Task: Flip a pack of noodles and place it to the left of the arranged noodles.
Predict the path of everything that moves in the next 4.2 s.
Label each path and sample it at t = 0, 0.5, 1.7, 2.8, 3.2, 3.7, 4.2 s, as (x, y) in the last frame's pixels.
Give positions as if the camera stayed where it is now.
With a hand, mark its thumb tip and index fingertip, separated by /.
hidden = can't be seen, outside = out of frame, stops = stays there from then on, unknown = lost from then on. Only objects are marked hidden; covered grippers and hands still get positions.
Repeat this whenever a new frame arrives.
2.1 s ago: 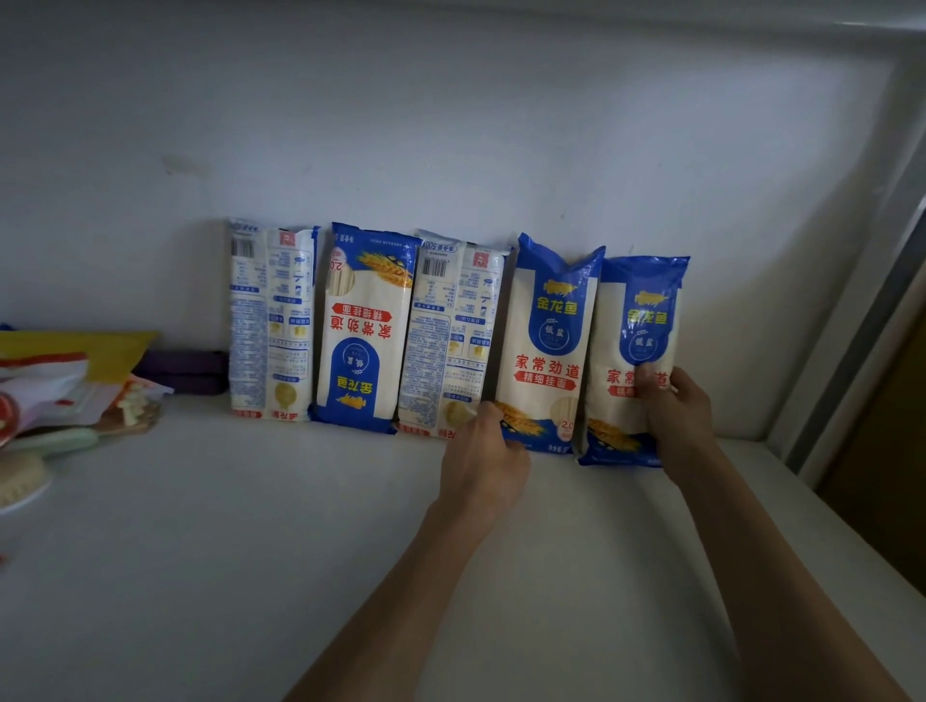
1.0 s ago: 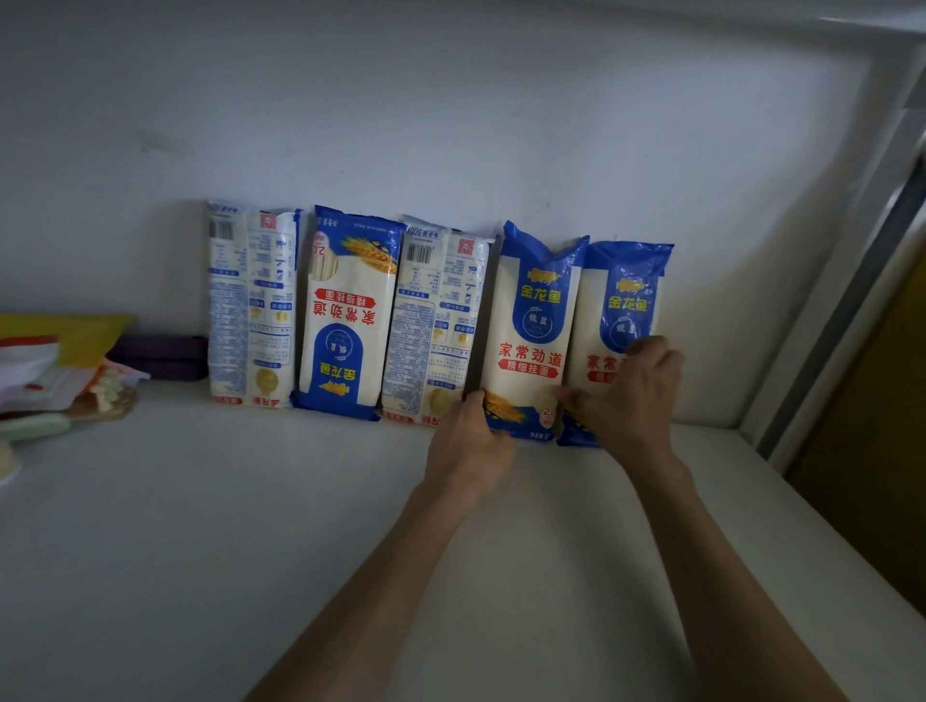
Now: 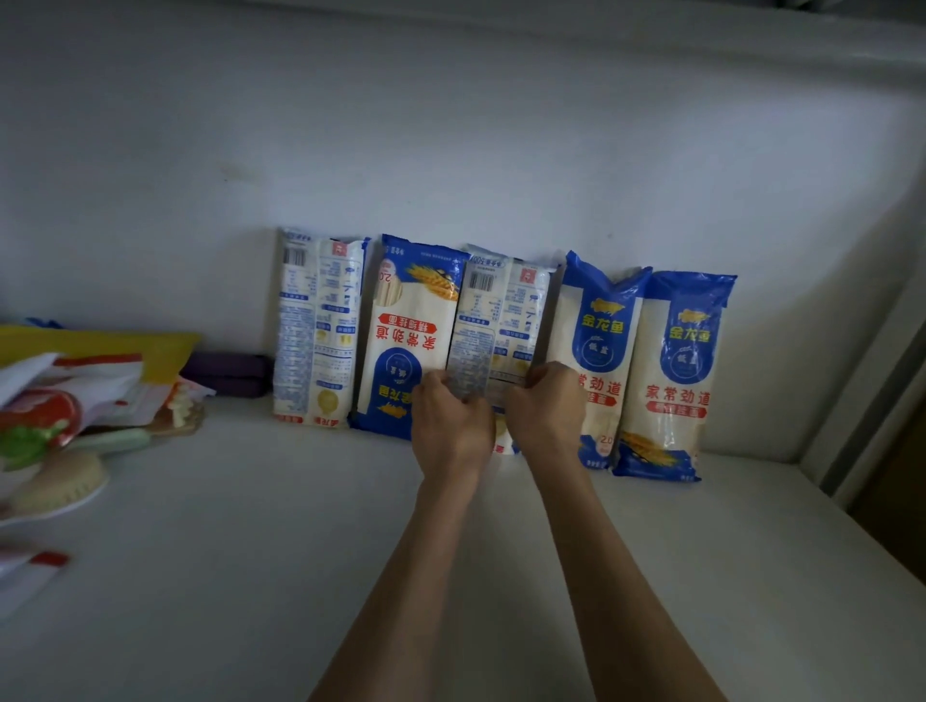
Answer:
blue and white noodle pack: (498, 347) (502, 353) (543, 358) (588, 354) (561, 372) (564, 361) (556, 333)
left hand: (474, 389)/(452, 373) (479, 388)/(470, 381) (504, 441)/(494, 411) (535, 416)/(542, 436) (549, 440)/(531, 427) (527, 425)/(513, 410) (480, 375)/(481, 358)
right hand: (518, 390)/(519, 382) (511, 412)/(521, 376) (550, 364)/(543, 359) (577, 322)/(563, 312) (602, 311)/(565, 307) (602, 294)/(596, 314) (625, 309)/(619, 302)

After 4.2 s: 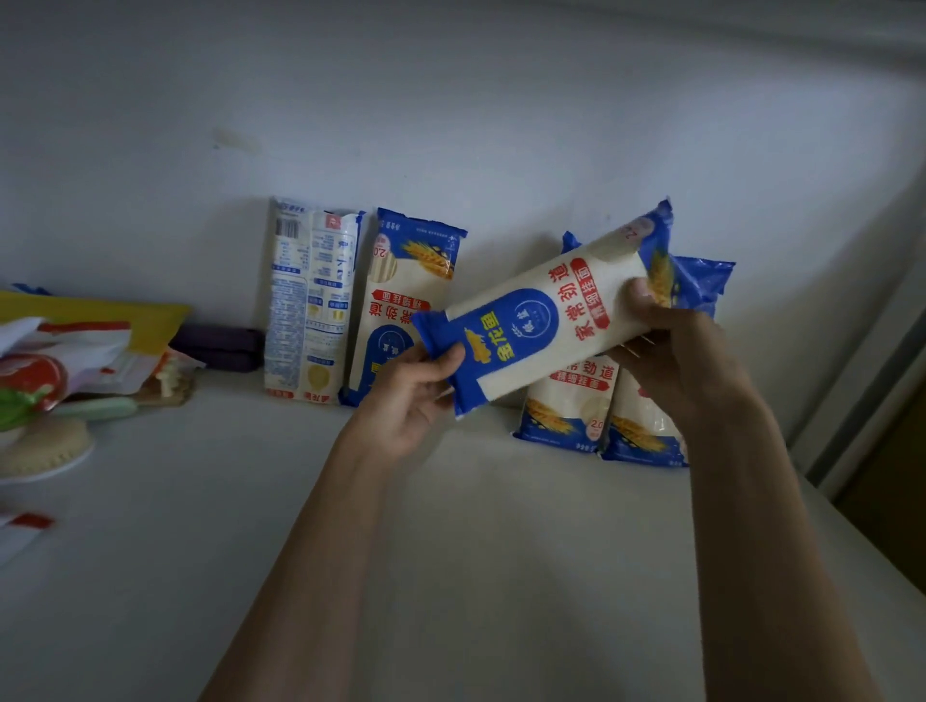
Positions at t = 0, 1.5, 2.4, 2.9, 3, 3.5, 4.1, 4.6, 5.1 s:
blue and white noodle pack: (550, 313) (499, 346) (494, 338) (495, 330) stops
blue and white noodle pack: (404, 307) (404, 307) (404, 307) (404, 307) (404, 307) (401, 314) (402, 315) (416, 325) (388, 322)
left hand: (471, 352)/(473, 336) (497, 401)/(474, 363) (467, 424)/(451, 399) (464, 410)/(434, 391) (465, 411)/(436, 392) (390, 353)/(367, 328) (393, 318)/(389, 320) (413, 312)/(402, 297) (404, 306)/(385, 298)
right hand: (620, 289)/(614, 283) (487, 399)/(489, 372) (506, 409)/(513, 402) (504, 403)/(529, 397) (507, 400)/(528, 399) (480, 383)/(475, 389) (396, 382)/(403, 362) (428, 366)/(434, 359) (406, 375)/(411, 368)

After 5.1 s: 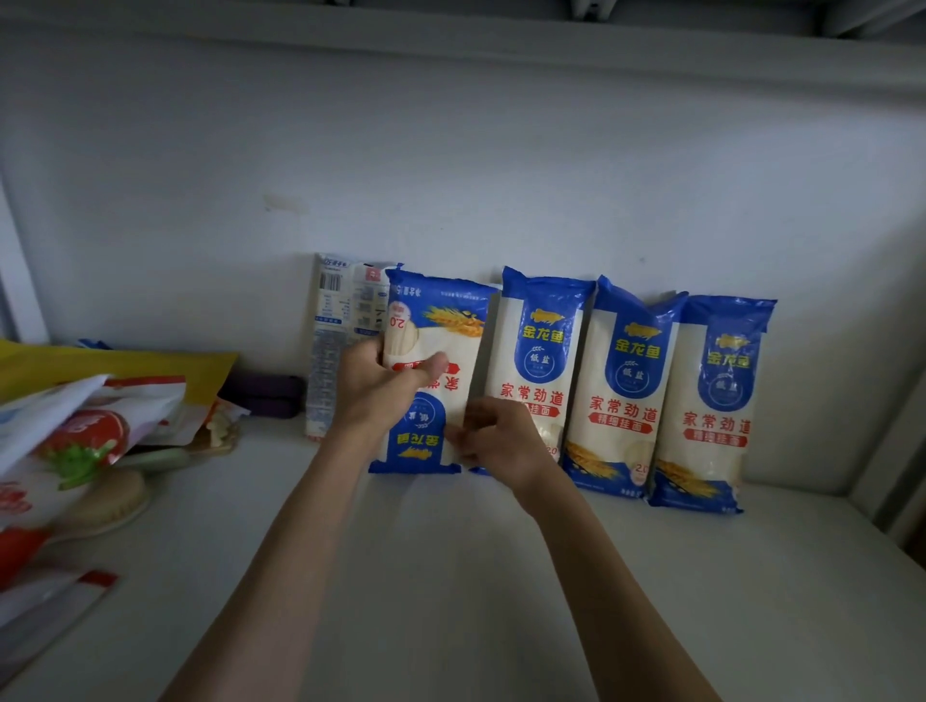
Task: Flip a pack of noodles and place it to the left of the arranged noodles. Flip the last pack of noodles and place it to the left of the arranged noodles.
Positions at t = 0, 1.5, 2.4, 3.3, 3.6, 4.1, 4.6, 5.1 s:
blue and white noodle pack: (431, 372) (496, 393) (442, 370) (437, 367) (419, 362) stops
blue and white noodle pack: (347, 340) (347, 340) (347, 340) (347, 340) (356, 353) (346, 357) (350, 374) (469, 387)
left hand: (445, 355)/(426, 347) (477, 403)/(479, 377) (438, 450)/(427, 407) (414, 419)/(393, 398) (344, 368)/(322, 370) (329, 331)/(334, 365) (351, 349)/(344, 368) (472, 374)/(469, 370)
right hand: (448, 423)/(451, 415) (510, 316)/(536, 325) (462, 441)/(471, 431) (463, 439)/(470, 427) (393, 417)/(396, 397) (343, 439)/(363, 395) (343, 434)/(362, 412) (474, 435)/(476, 408)

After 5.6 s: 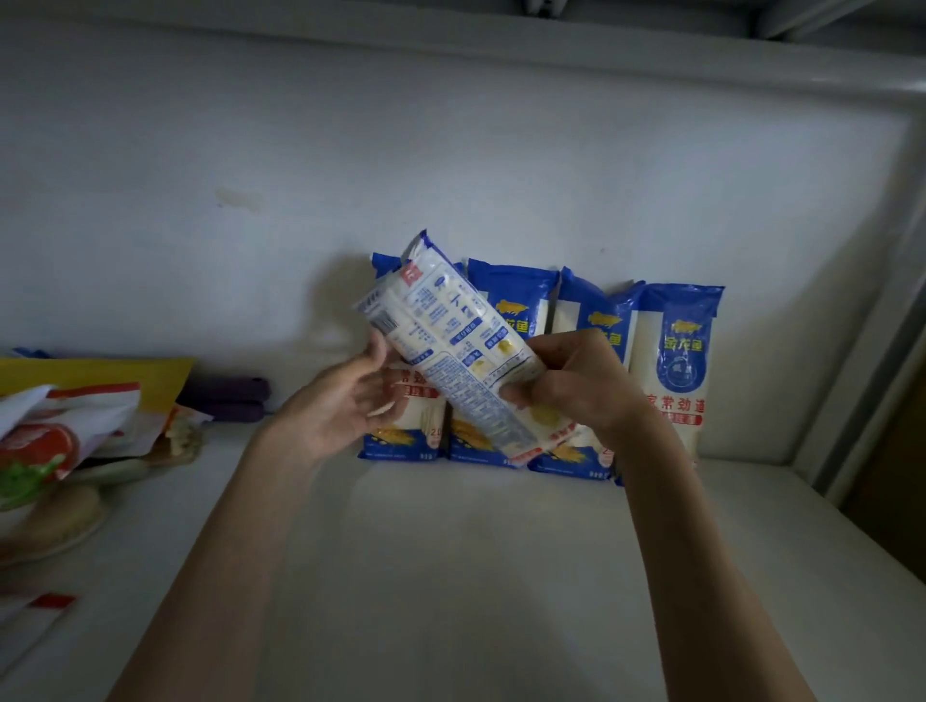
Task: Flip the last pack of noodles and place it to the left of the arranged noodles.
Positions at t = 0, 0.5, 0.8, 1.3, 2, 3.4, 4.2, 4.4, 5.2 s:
blue and white noodle pack: (466, 355) (444, 428) (462, 424) (467, 397) (446, 397) (318, 356) (325, 351) stops
left hand: (379, 325)/(411, 361) (468, 390)/(487, 415) (470, 391)/(478, 387) (474, 387)/(460, 355) (443, 464)/(446, 404) (314, 375)/(297, 364) (329, 414)/(302, 399) (328, 414)/(301, 397) (348, 414)/(302, 389)
right hand: (511, 393)/(497, 360) (507, 417)/(485, 375) (514, 383)/(511, 295) (495, 424)/(496, 405) (455, 460)/(453, 421) (337, 421)/(344, 397) (380, 447)/(397, 430) (385, 449)/(403, 428) (451, 432)/(473, 421)

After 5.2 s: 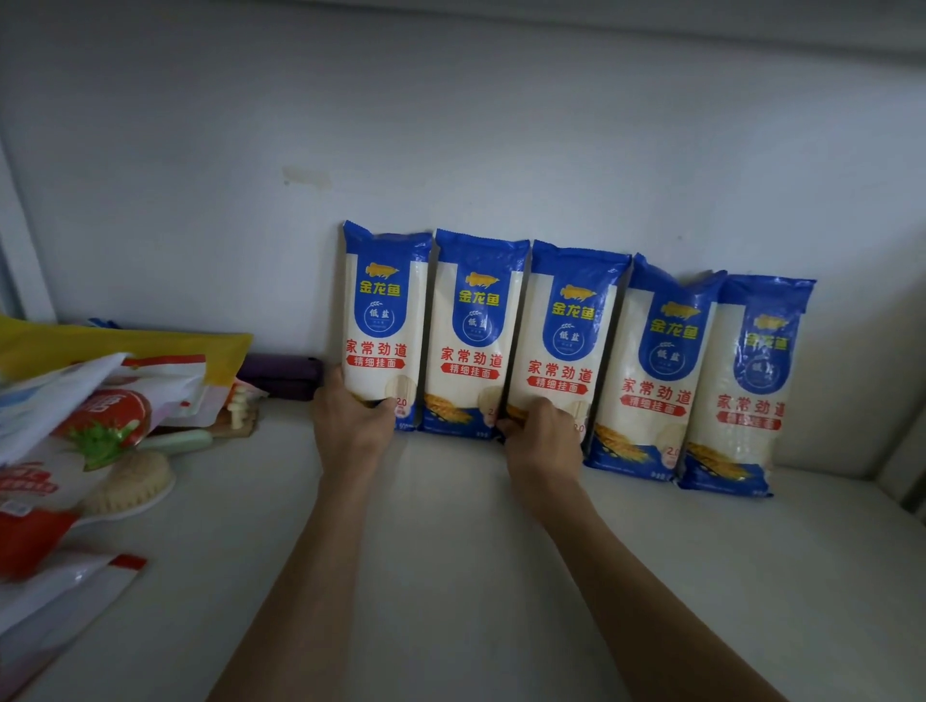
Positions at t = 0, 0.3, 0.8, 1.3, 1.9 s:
right hand: (505, 422)/(527, 412) (596, 427)/(626, 424) (677, 423)/(749, 417) (701, 449)/(756, 440) (675, 461)/(774, 425)

